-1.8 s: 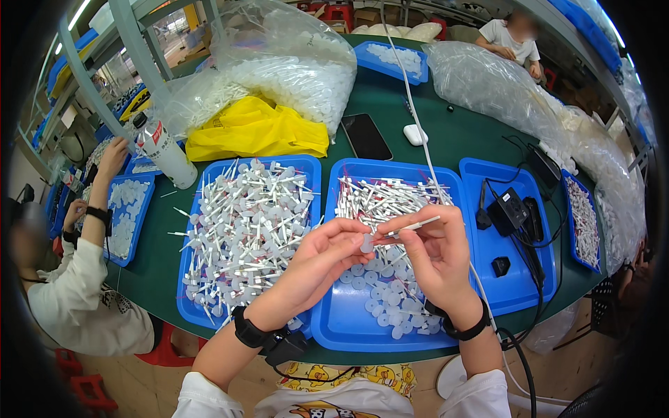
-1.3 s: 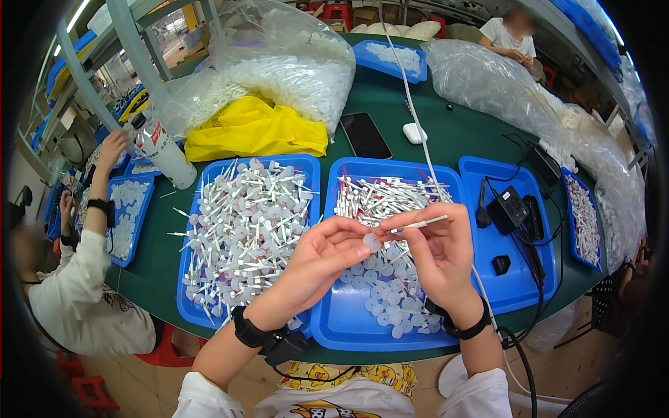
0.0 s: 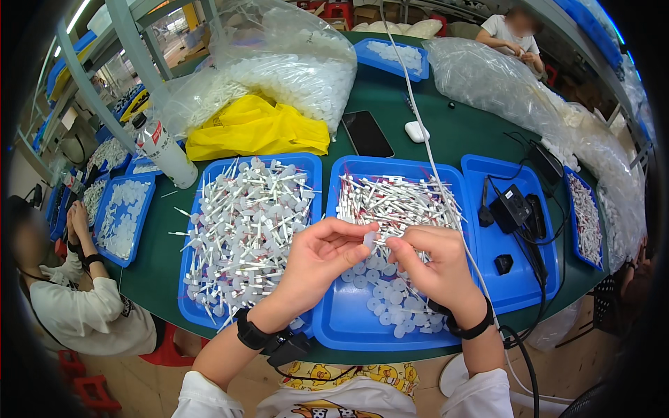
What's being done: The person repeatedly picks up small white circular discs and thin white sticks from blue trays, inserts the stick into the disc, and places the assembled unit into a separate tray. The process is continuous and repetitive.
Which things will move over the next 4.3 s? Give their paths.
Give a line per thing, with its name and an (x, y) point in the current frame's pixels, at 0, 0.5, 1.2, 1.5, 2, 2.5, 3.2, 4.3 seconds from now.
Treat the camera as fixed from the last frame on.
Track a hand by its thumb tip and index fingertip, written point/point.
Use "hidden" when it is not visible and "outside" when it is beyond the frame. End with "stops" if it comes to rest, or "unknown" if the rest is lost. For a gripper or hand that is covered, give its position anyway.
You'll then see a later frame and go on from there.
small white plastic disc: (369, 240) (371, 248) (364, 240) (354, 230) (355, 230) (328, 222) (319, 228) (319, 228)
thin white stick with red wire: (384, 242) (386, 247) (386, 242) (377, 232) (376, 236) (348, 227) hidden hidden
left hand: (364, 251)/(366, 230) (366, 263)/(363, 243) (362, 252)/(357, 227) (352, 237)/(348, 217) (352, 236)/(351, 217) (328, 223)/(317, 207) (283, 225)/(282, 221) (352, 272)/(363, 254)
right hand: (386, 247)/(395, 256) (387, 245)/(384, 261) (399, 228)/(389, 248) (397, 228)/(389, 244) (377, 245)/(379, 233) (384, 237)/(383, 228) (383, 248)/(382, 236) (384, 254)/(382, 246)

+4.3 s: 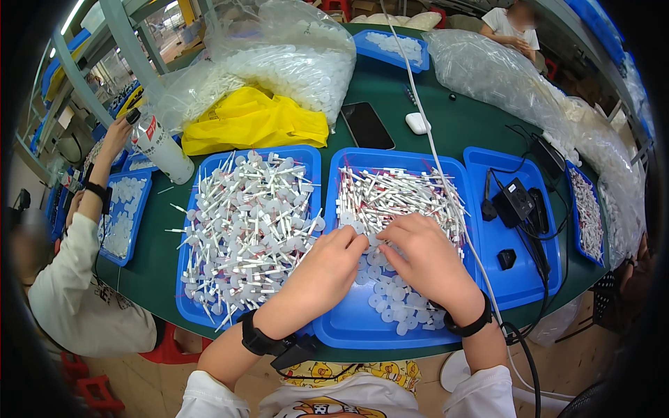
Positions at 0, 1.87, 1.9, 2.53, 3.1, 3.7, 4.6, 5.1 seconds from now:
small white plastic disc: hidden (373, 241) (372, 240) (346, 214) (336, 209) (337, 213) (362, 228) (369, 237)
thin white stick with red wire: hidden hidden hidden (391, 212) (372, 218) (379, 217) (377, 232) (382, 242)
left hand: (353, 267)/(364, 249) (371, 249)/(373, 231) (369, 248)/(371, 229) (338, 214)/(348, 203) (325, 207)/(339, 197) (324, 208)/(341, 201) (360, 241)/(360, 217) (363, 251)/(364, 230)
right hand: (385, 249)/(383, 240) (403, 218)/(398, 199) (403, 218)/(399, 199) (404, 223)/(394, 207) (394, 234)/(384, 216) (397, 230)/(388, 211) (382, 238)/(385, 227) (385, 244)/(381, 239)

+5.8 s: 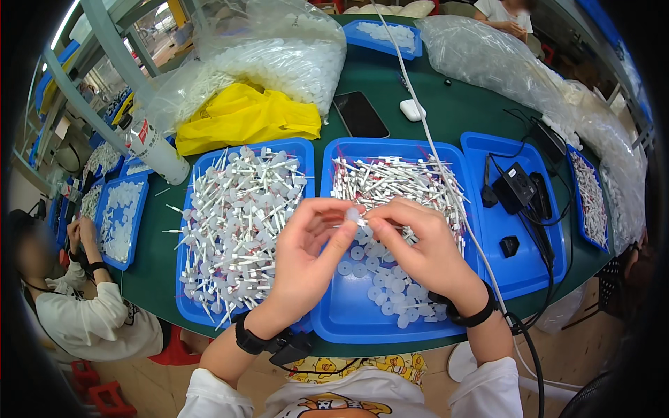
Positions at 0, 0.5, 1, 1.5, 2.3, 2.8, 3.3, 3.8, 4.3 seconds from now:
small white plastic disc: hidden hidden hidden hidden hidden (358, 259) (359, 246) (348, 214) (350, 212)
thin white stick with red wire: hidden hidden hidden (402, 213) (404, 209) (402, 201) (397, 210) (373, 211) (369, 215)
left hand: (348, 224)/(341, 203) (289, 211)/(222, 166) (351, 259)/(359, 241) (352, 265)/(353, 258) (354, 285)/(355, 270) (361, 270)/(367, 253) (364, 256)/(369, 238) (346, 230)/(350, 199) (349, 229)/(350, 197)
right hand: (375, 225)/(370, 215) (389, 219)/(385, 209) (393, 248)/(377, 224) (392, 215)/(399, 209) (394, 213)/(404, 208) (397, 211)/(397, 182) (400, 213)/(390, 179) (386, 227)/(373, 207) (379, 227)/(369, 212)

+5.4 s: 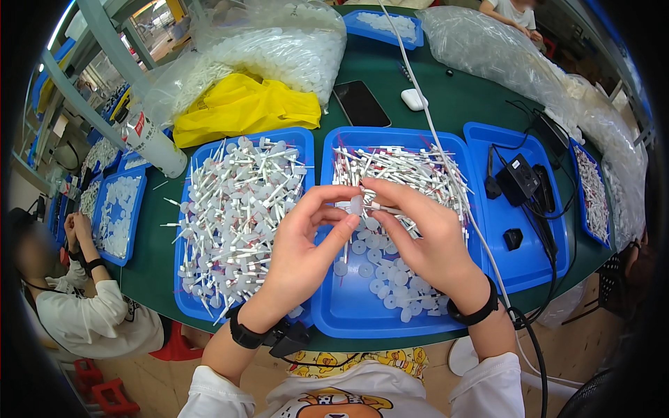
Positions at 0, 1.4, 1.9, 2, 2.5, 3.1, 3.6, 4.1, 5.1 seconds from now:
small white plastic disc: (355, 205) (370, 223) hidden hidden hidden hidden hidden hidden hidden
thin white stick with red wire: (376, 207) (379, 227) hidden hidden hidden hidden hidden hidden hidden
small white plastic disc: hidden hidden hidden hidden hidden (353, 234) (342, 212) (344, 217) (347, 206)
thin white stick with red wire: hidden hidden hidden hidden hidden (405, 200) (389, 220) (389, 215) (386, 198)
left hand: (356, 223)/(354, 189) (365, 235)/(367, 213) (279, 196)/(256, 166) (328, 219)/(320, 184) (353, 284)/(362, 248) (357, 249)/(352, 224) (351, 229)/(328, 200) (352, 230)/(336, 199) (345, 222)/(343, 193)
right hand: (377, 217)/(369, 184) (379, 227)/(379, 237) (389, 202)/(390, 194) (394, 200)/(394, 194) (397, 237)/(401, 233) (392, 207)/(396, 196) (389, 228)/(390, 217) (391, 224)/(392, 214) (398, 211)/(399, 202)

